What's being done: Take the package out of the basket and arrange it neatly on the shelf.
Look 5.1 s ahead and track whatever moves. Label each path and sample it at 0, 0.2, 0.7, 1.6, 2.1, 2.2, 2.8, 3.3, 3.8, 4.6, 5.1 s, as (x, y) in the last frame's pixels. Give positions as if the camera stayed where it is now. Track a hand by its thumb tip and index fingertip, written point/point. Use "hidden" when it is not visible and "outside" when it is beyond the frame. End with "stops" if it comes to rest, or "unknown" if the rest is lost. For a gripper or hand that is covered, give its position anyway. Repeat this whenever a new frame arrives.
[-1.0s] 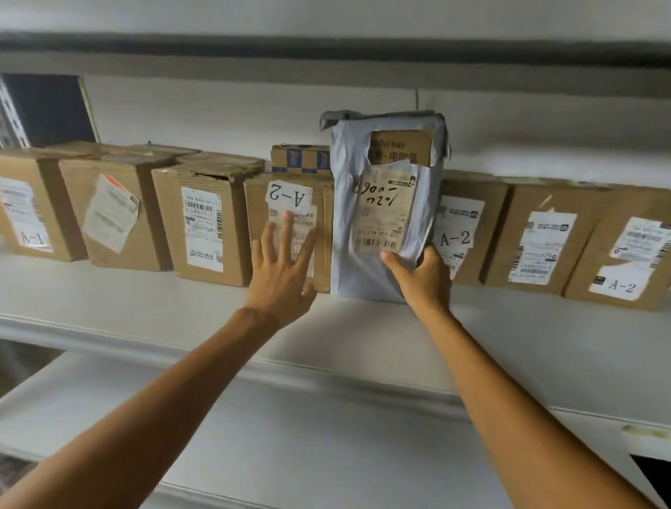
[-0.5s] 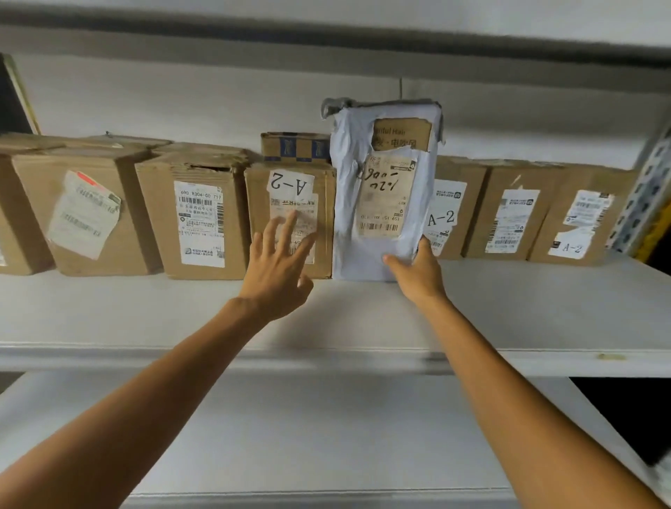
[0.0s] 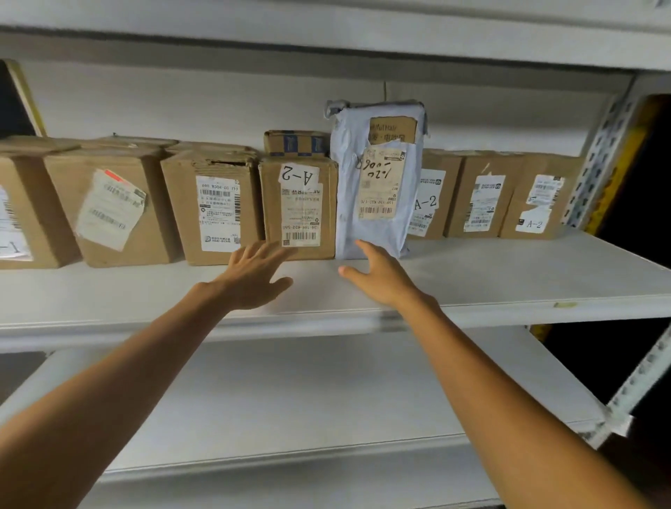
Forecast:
cardboard box labeled A-1: (25, 210) (25, 210) (25, 210) (0, 208) (38, 210) stops
brown cardboard box with white shipping label: (31, 142) (31, 142) (31, 142) (31, 142) (31, 142) (31, 142) (31, 142) (31, 142) (31, 142) (24, 186) (40, 180)
left hand: (292, 277)/(298, 243) (240, 274)/(244, 237) (142, 252)/(142, 209) outside (25, 214)/(1, 197) (35, 215)/(10, 197) (46, 215)/(18, 198) (48, 232)/(21, 215) (27, 243)/(13, 223) outside outside/(16, 163)
right hand: (340, 265)/(356, 236) (300, 259)/(313, 228) (198, 209)/(207, 171) (65, 181)/(74, 148) (81, 181)/(94, 149) (89, 183)/(102, 150) (156, 200)/(176, 153) (190, 222)/(186, 169) (162, 208)/(174, 169) (5, 163)/(40, 134) (9, 187)/(39, 139)

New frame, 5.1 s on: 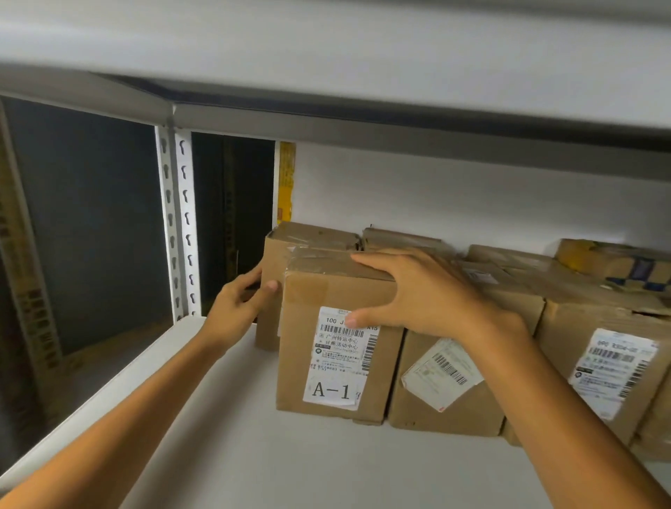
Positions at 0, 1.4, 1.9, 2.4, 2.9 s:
cardboard box labeled A-1: (338, 338) (346, 340) (348, 341) (357, 349) (362, 357)
brown cardboard box with white shipping label: (283, 275) (349, 241) stops
left hand: (274, 280)/(276, 258) (322, 344)/(308, 275) (334, 354)/(314, 276) (348, 322)/(329, 254) (386, 334)/(368, 270)
right hand: (341, 322)/(349, 246) (401, 319)/(411, 254) (401, 321)/(408, 257) (434, 316)/(438, 261) (494, 324)/(488, 267)

